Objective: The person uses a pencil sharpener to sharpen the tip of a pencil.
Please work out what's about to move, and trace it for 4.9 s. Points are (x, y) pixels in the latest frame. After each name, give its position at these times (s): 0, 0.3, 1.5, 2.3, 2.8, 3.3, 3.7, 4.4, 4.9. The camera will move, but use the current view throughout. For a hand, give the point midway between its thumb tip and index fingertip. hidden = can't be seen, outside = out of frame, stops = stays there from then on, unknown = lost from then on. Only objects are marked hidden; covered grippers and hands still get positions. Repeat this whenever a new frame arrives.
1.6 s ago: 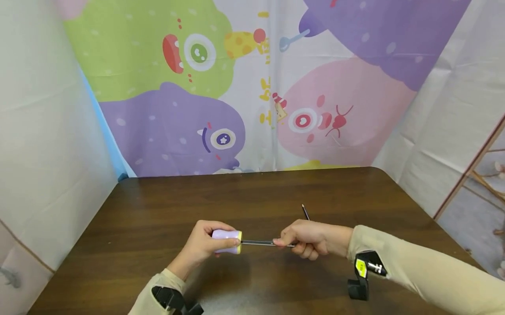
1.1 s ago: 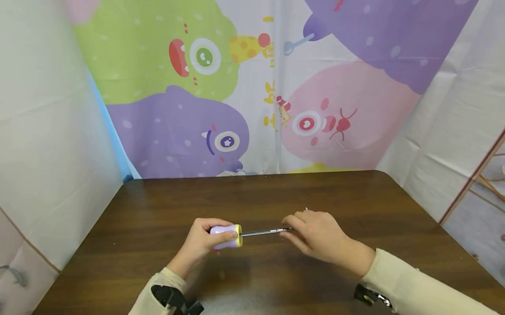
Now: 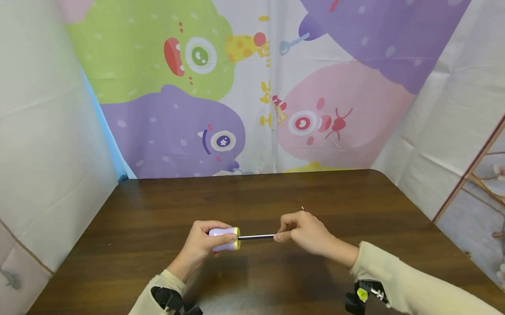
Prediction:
black striped pencil with eraser: (271, 236) (273, 248) (268, 235) (269, 236) (270, 237) (267, 235) (271, 237) (268, 231) (268, 231)
right hand: (276, 235) (282, 242) (267, 232) (272, 233) (272, 229) (267, 232) (272, 235) (272, 226) (267, 226)

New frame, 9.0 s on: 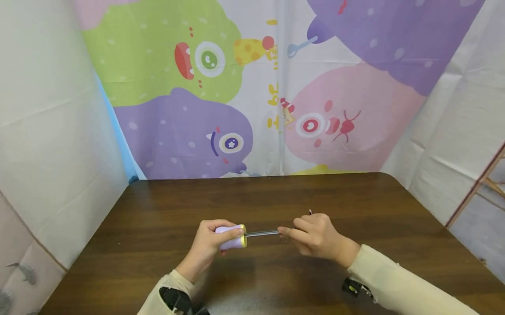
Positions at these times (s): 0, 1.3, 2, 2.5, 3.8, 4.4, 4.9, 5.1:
right hand: (276, 227) (283, 234) (278, 225) (274, 236) (279, 229) (271, 233) (282, 236) (280, 233)

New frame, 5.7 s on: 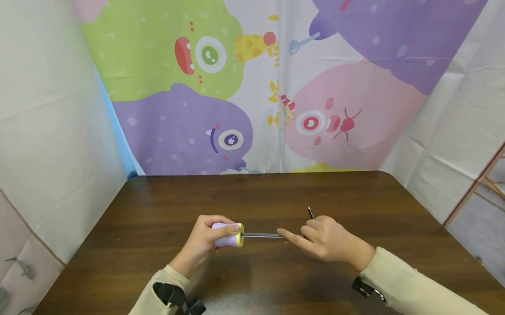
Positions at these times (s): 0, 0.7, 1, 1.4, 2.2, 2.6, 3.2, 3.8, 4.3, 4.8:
black striped pencil with eraser: (274, 235) (271, 232) (272, 234) (272, 229) (268, 233) (270, 231) (274, 224) (275, 230) (275, 231) (276, 236)
right hand: (279, 232) (275, 229) (276, 233) (273, 227) (267, 231) (273, 231) (277, 219) (277, 224) (278, 230) (278, 232)

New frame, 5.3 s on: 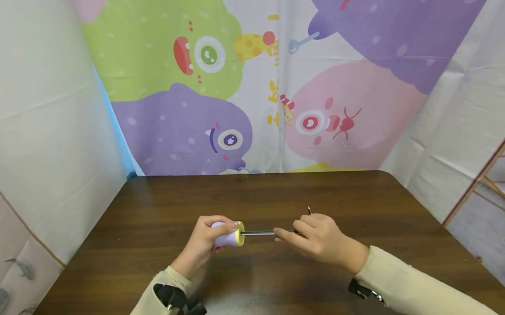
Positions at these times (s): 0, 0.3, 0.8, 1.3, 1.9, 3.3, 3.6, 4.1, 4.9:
black striped pencil with eraser: (275, 233) (272, 231) (274, 232) (274, 233) (292, 229) (331, 225) (329, 229) stops
right hand: (272, 229) (270, 228) (274, 230) (287, 231) (300, 229) (322, 224) (321, 227) (321, 226) (320, 212)

